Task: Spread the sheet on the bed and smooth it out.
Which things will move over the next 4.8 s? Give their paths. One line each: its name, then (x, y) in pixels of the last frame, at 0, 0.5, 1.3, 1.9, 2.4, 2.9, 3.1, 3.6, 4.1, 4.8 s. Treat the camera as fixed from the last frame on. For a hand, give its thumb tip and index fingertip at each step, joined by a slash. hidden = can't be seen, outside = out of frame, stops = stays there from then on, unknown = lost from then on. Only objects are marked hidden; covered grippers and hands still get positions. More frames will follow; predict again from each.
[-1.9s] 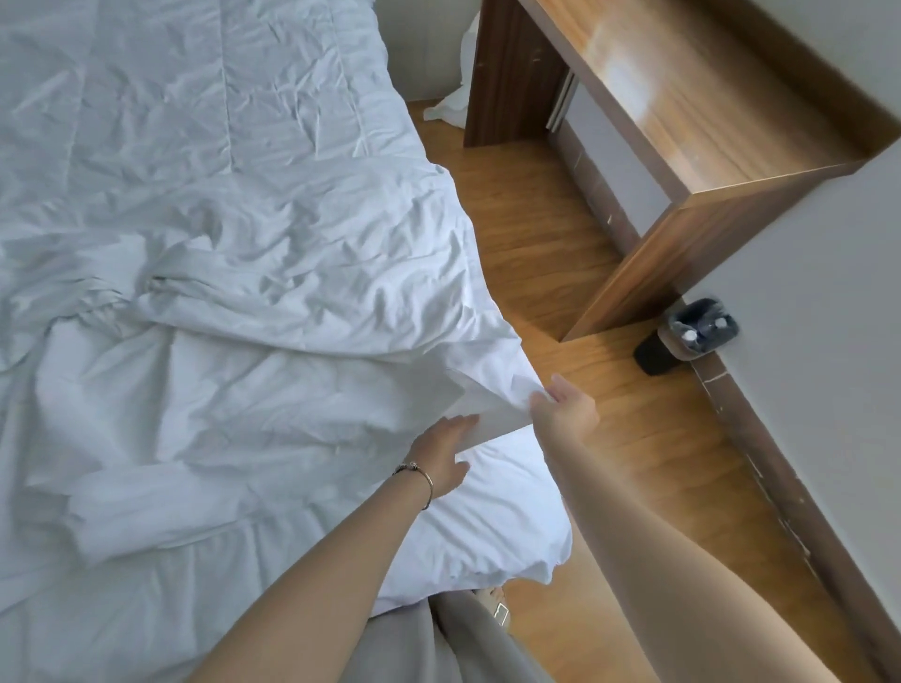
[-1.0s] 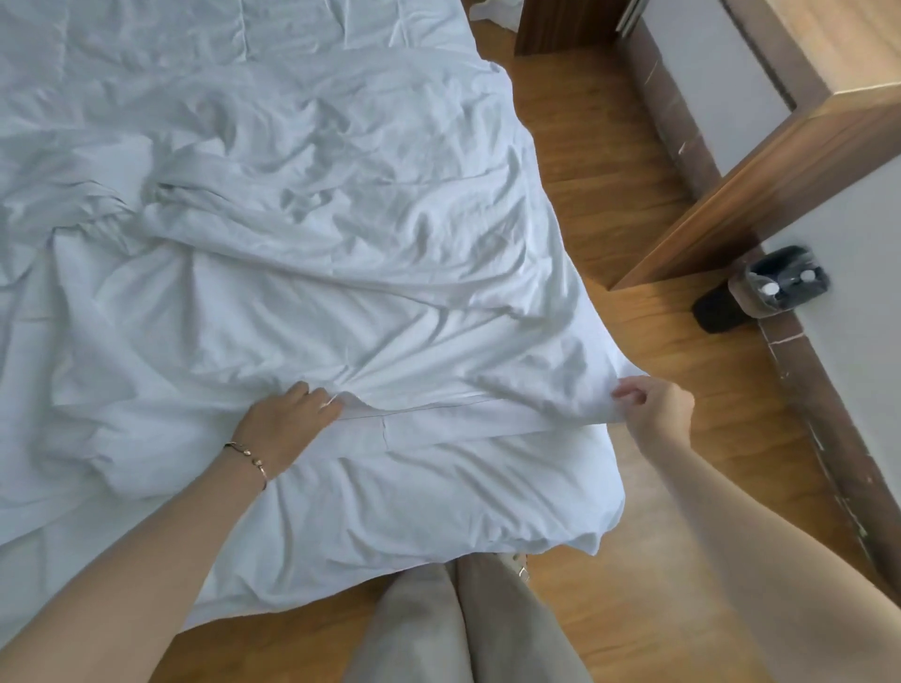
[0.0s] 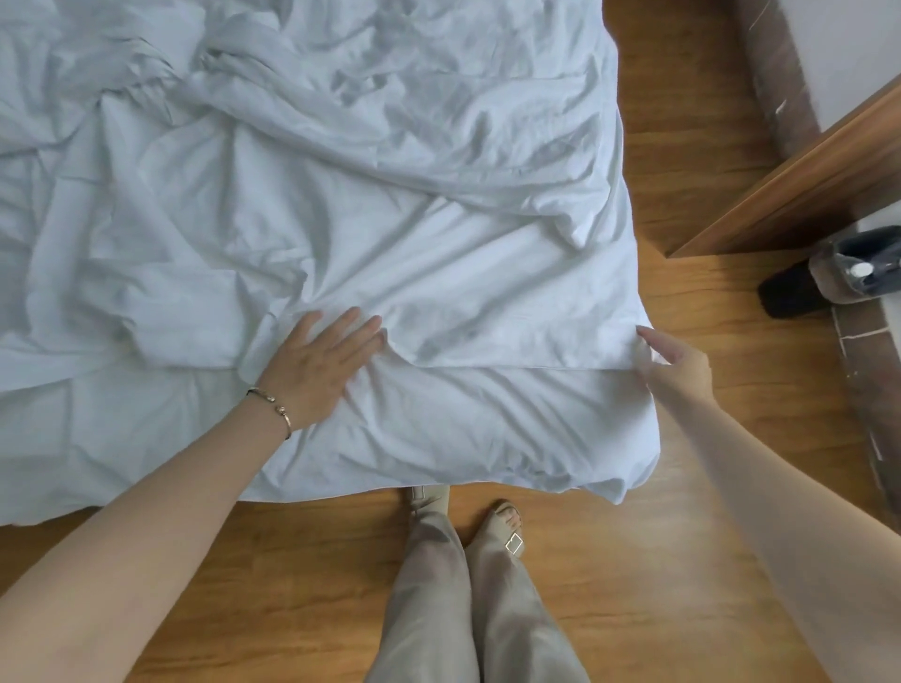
white bed sheet: (296, 176) (297, 155) (302, 223) (247, 270) (13, 241) outside outside outside outside outside
left hand: (328, 368)/(369, 332) (343, 336)/(370, 339) (337, 480)/(362, 477) (368, 472)/(376, 436) (25, 436)/(40, 369) outside outside outside outside outside
right hand: (640, 358)/(636, 329) (584, 359)/(579, 324) (653, 475)/(649, 470) (533, 482)/(509, 418) (158, 428)/(158, 363) outside outside outside outside outside

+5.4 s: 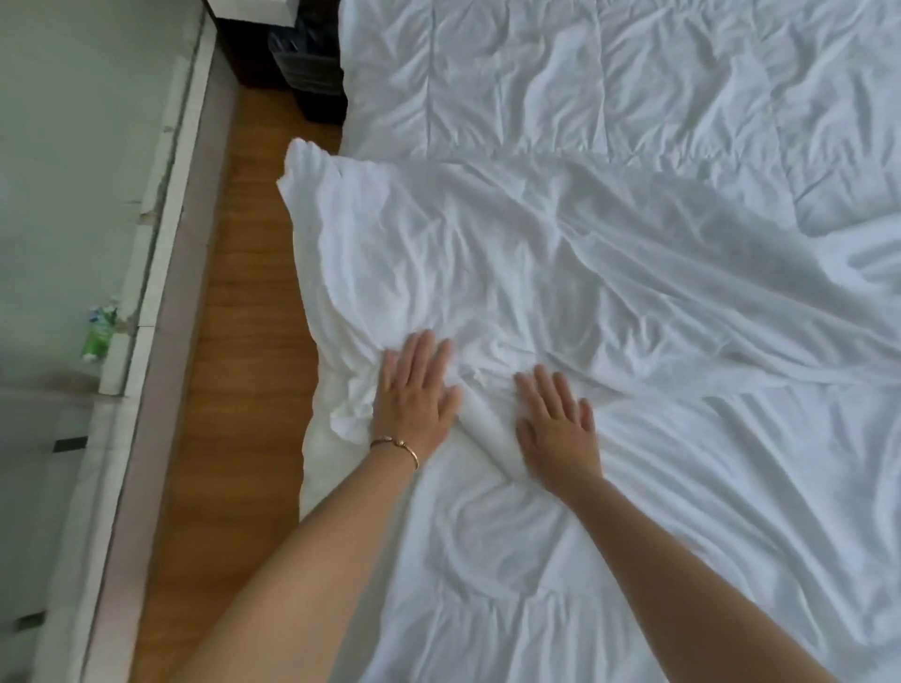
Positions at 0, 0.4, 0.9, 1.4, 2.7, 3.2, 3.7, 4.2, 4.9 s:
white bed sheet: (648, 352) (682, 382) (730, 407) (690, 401) (634, 519) (579, 540) (593, 568) (660, 536) outside
left hand: (450, 391)/(442, 351) (454, 491)/(484, 434) (473, 486)/(490, 491) (539, 524)/(585, 492) outside/(384, 658) outside outside outside outside
right hand: (519, 420)/(525, 375) (581, 500)/(570, 472) (570, 525)/(591, 488) (610, 521)/(595, 505) outside outside outside outside outside

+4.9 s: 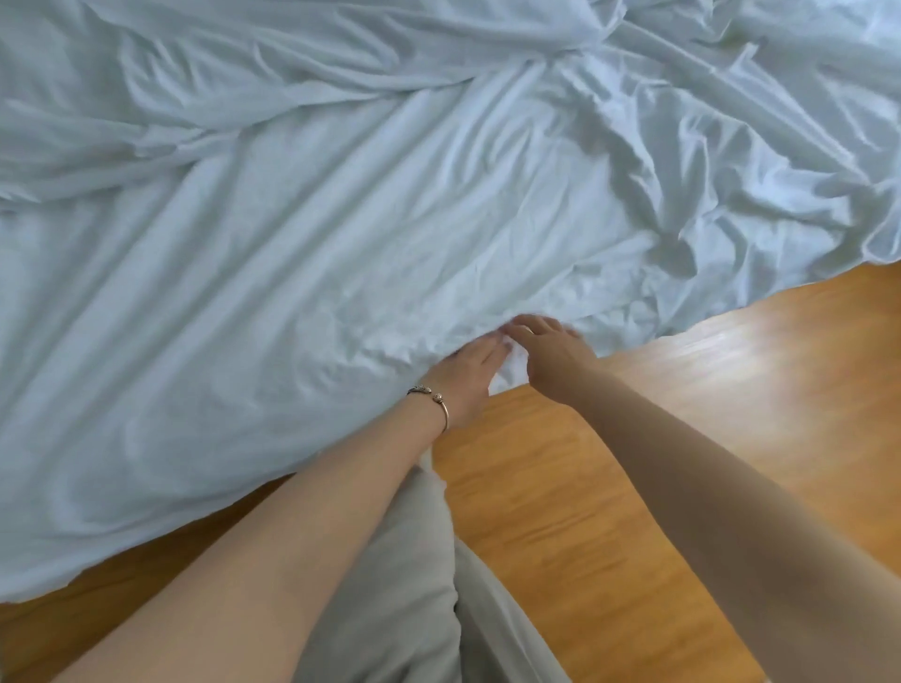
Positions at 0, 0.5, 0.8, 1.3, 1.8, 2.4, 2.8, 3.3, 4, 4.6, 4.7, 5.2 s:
white bed sheet: (450, 155) (495, 105) (512, 91) (486, 110) (462, 132) (456, 134) (459, 132) (462, 135) (453, 155) (471, 157) (473, 152) (481, 143)
left hand: (482, 381)/(505, 338) (452, 281)/(456, 274) (464, 233)/(461, 256) (501, 251)/(467, 235) (467, 279)/(473, 275) (484, 271)/(482, 286) (481, 273)/(485, 272) (495, 311)/(500, 316) (482, 393)/(501, 390) (513, 308)/(526, 286) (508, 309)/(527, 293) (565, 338)/(528, 297)
right hand: (540, 357)/(505, 321) (581, 244)/(581, 249) (576, 196)/(588, 196) (603, 187)/(588, 172) (587, 250)/(561, 230) (588, 243)/(550, 244) (599, 239)/(602, 242) (576, 249)/(563, 251) (589, 285)/(576, 289) (652, 270)/(618, 265) (668, 255)/(621, 257) (657, 288)/(608, 251)

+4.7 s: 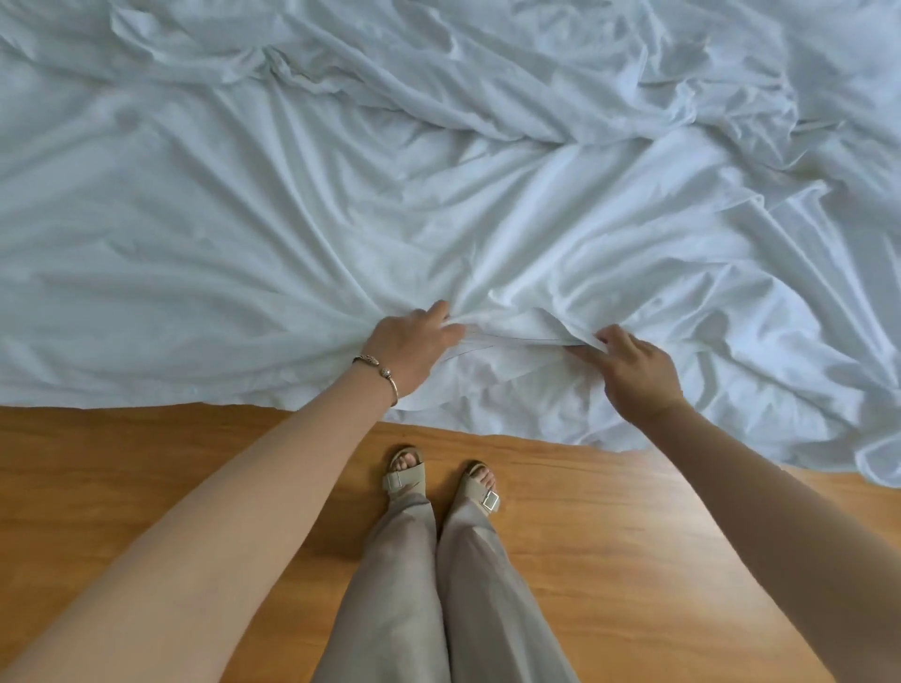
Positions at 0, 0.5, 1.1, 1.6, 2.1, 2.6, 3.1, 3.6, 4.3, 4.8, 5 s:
white bed sheet: (450, 169) (465, 165) (481, 184) (545, 205) (701, 244) (816, 246) (889, 220) outside outside outside outside
left hand: (420, 341)/(450, 335) (468, 398)/(455, 340) (444, 368)/(465, 360) (472, 430)/(461, 415) (728, 419)/(757, 366) (751, 448)/(743, 447) outside/(894, 453) outside outside outside outside
right hand: (620, 363)/(571, 342) (603, 393)/(567, 331) (609, 339)/(594, 336) (596, 439)/(594, 436) (805, 416)/(813, 372) (888, 474)/(854, 453) outside outside outside outside outside

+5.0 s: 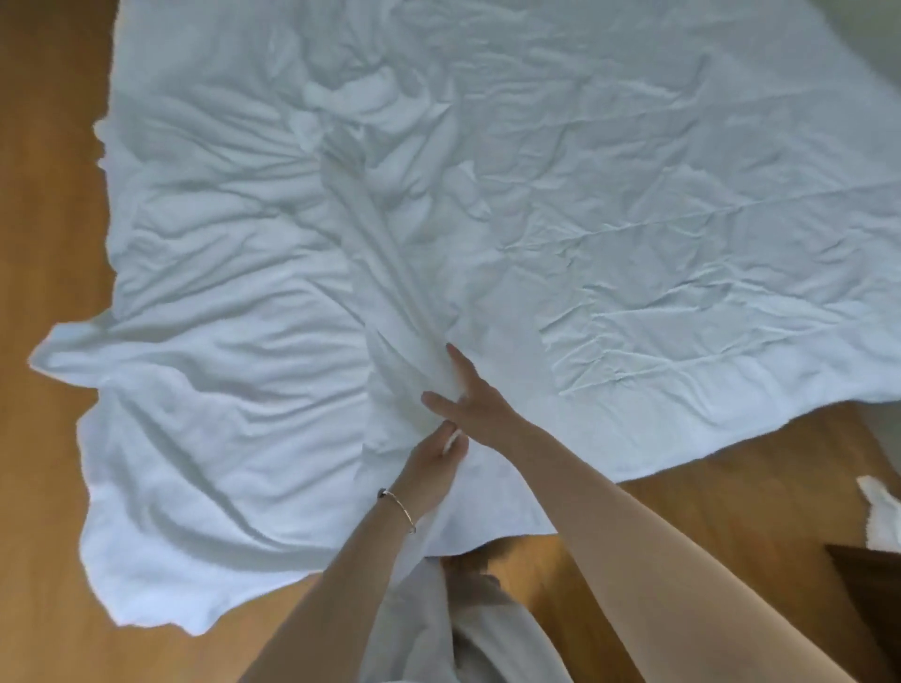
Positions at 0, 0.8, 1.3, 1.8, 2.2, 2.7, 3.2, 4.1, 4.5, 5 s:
white bed sheet: (289, 268) (379, 267) (529, 244) (498, 259) (476, 269) (533, 229) (644, 206) (829, 193) (848, 257) outside
left hand: (468, 432)/(473, 405) (547, 315)/(531, 306) (670, 338)/(649, 323) (528, 364)/(496, 362) (502, 404)/(472, 417) (675, 275)/(677, 274) (774, 250)/(771, 203) outside (896, 207)/(890, 211) outside
right hand: (425, 398)/(446, 346) (608, 341)/(574, 312) (760, 311)/(743, 289) (677, 342)/(636, 313) (634, 353)/(598, 328) (674, 331)/(647, 265) (824, 265)/(819, 252) outside outside outside

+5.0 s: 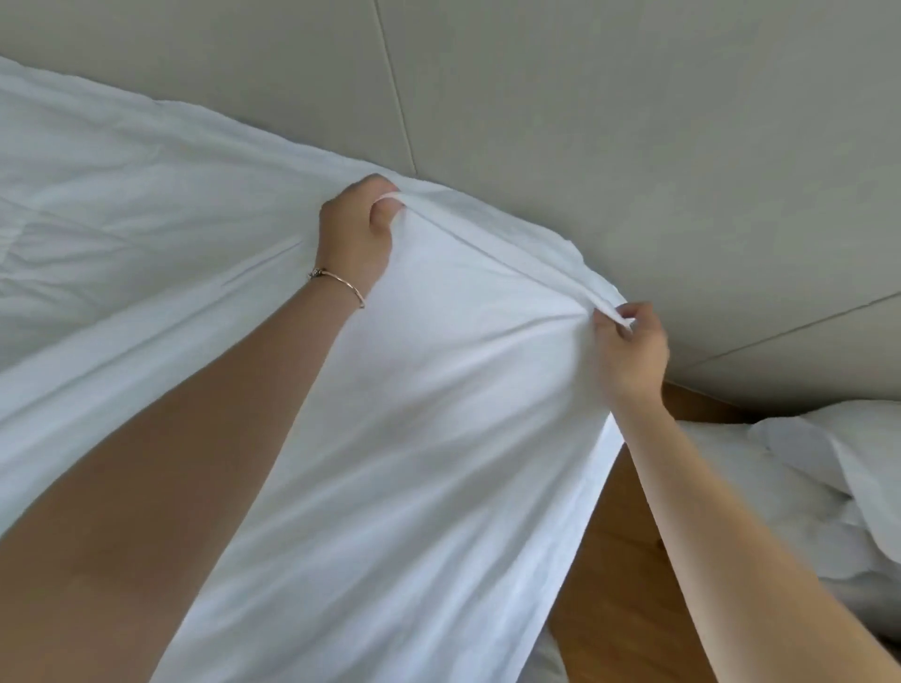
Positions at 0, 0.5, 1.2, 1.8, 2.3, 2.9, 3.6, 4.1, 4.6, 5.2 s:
white bed sheet: (366, 437) (392, 385) (398, 378) (193, 467) outside outside (89, 597) (89, 597) outside hidden
left hand: (383, 204)/(390, 211) (370, 206)/(373, 211) (429, 194)/(421, 191) (369, 462)/(351, 415) outside outside outside outside outside outside
right hand: (606, 316)/(605, 326) (621, 296)/(614, 308) (596, 284)/(609, 258) (438, 461)/(440, 409) outside outside outside outside outside outside

